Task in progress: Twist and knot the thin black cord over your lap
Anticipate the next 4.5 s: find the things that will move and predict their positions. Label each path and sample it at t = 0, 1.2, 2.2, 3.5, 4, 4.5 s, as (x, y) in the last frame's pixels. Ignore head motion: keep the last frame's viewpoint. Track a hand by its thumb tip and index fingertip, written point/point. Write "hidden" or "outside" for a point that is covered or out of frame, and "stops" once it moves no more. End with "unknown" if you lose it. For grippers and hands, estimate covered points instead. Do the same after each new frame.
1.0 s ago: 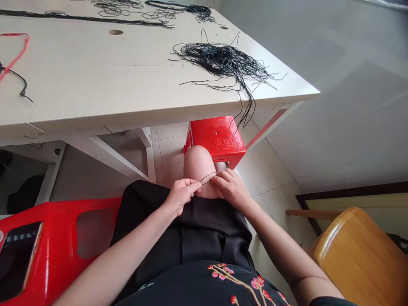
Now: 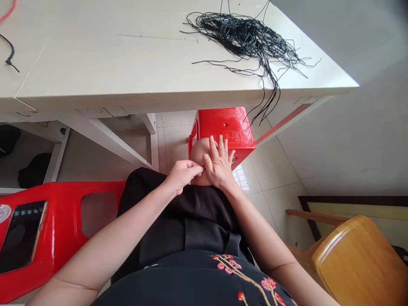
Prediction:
thin black cord: (204, 169) (195, 154) (195, 152) (191, 154) (190, 155) (187, 157)
left hand: (203, 168)/(200, 172) (194, 156)/(190, 157) (195, 153)/(190, 155) (193, 156)/(192, 157) (187, 157)/(183, 152) (184, 163)/(183, 158)
right hand: (203, 154)/(209, 137) (187, 130)/(196, 118) stops

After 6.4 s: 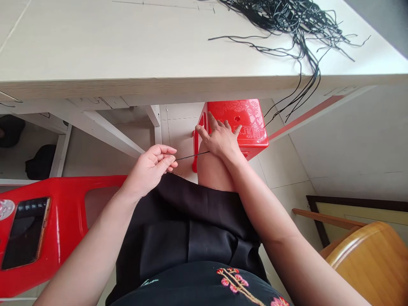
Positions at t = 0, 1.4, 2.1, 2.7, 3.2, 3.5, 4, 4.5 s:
thin black cord: (191, 156) (192, 157) (194, 158) (209, 151) (222, 152) (221, 160) (222, 181) (221, 186)
left hand: (175, 157)/(175, 154) (177, 158)/(180, 154) (181, 160)/(181, 157) (215, 155)/(215, 150) (218, 151)/(217, 154) (220, 160)/(217, 163) (219, 182)/(223, 182) (223, 187)/(217, 189)

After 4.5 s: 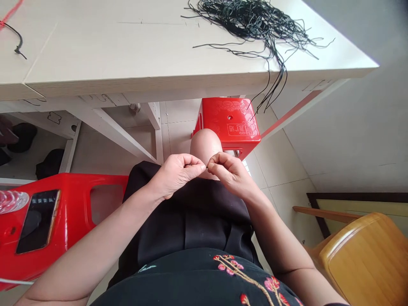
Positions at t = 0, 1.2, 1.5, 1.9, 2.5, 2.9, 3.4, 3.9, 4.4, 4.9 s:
thin black cord: (207, 167) (199, 169) (207, 167) (200, 167) (197, 159) (200, 159) (203, 159) (203, 163) (219, 169) (214, 173)
left hand: (208, 167)/(204, 170) (197, 166)/(190, 174) (191, 165)/(186, 171) (194, 164)/(193, 169) (188, 162)/(182, 170) (191, 163)/(191, 168) (197, 171)/(197, 166) (191, 167)/(194, 169) (206, 173)/(205, 177) (206, 177)/(204, 181)
right hand: (212, 165)/(212, 171) (203, 173)/(208, 176) (242, 165)/(243, 168) (198, 179)/(199, 170) (190, 175)/(189, 171) (193, 172)/(191, 176) (198, 170)/(196, 176) (192, 170)/(190, 166) (248, 152)/(244, 156) (230, 188)/(228, 183)

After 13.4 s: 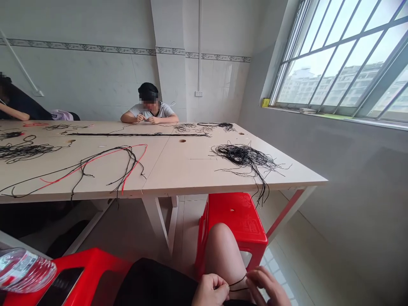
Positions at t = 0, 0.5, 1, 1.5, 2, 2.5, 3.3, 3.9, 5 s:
thin black cord: (237, 285) (245, 282) (238, 283) (235, 272) (234, 264) (229, 255) (214, 249) (222, 238) (220, 235)
left hand: (227, 288)/(226, 293) (237, 284)/(237, 292) (237, 281)/(236, 289) (233, 272)/(233, 279) (232, 262)/(231, 270) (227, 254)/(226, 259) (221, 244)/(220, 246) (220, 239)/(219, 241) (219, 238)/(217, 239)
right hand: (250, 280)/(246, 281) outside/(239, 305) outside/(242, 263) (225, 295)/(239, 252) (226, 273)/(236, 238) (219, 261)/(228, 230) (213, 235)/(216, 217) (215, 219)/(216, 209) (212, 215)/(221, 232)

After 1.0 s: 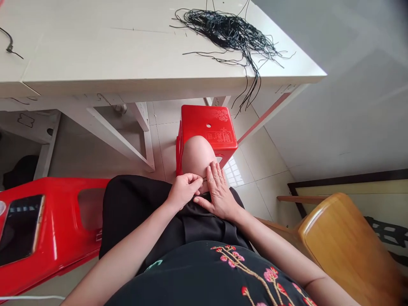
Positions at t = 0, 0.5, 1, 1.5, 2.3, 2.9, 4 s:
thin black cord: (205, 180) (203, 174) (202, 169) (197, 163) (181, 161) (189, 151) (187, 148)
left hand: (204, 179)/(203, 184) (200, 174)/(200, 179) (200, 168)/(199, 173) (195, 162)/(194, 166) (188, 156)/(187, 158) (187, 152)/(187, 153) (187, 151)/(184, 152)
right hand: (195, 201)/(209, 167) (193, 189)/(207, 159) (193, 176)/(204, 148) (186, 170)/(197, 143) (179, 149)/(181, 131) (180, 133)/(182, 124) (176, 130)/(189, 146)

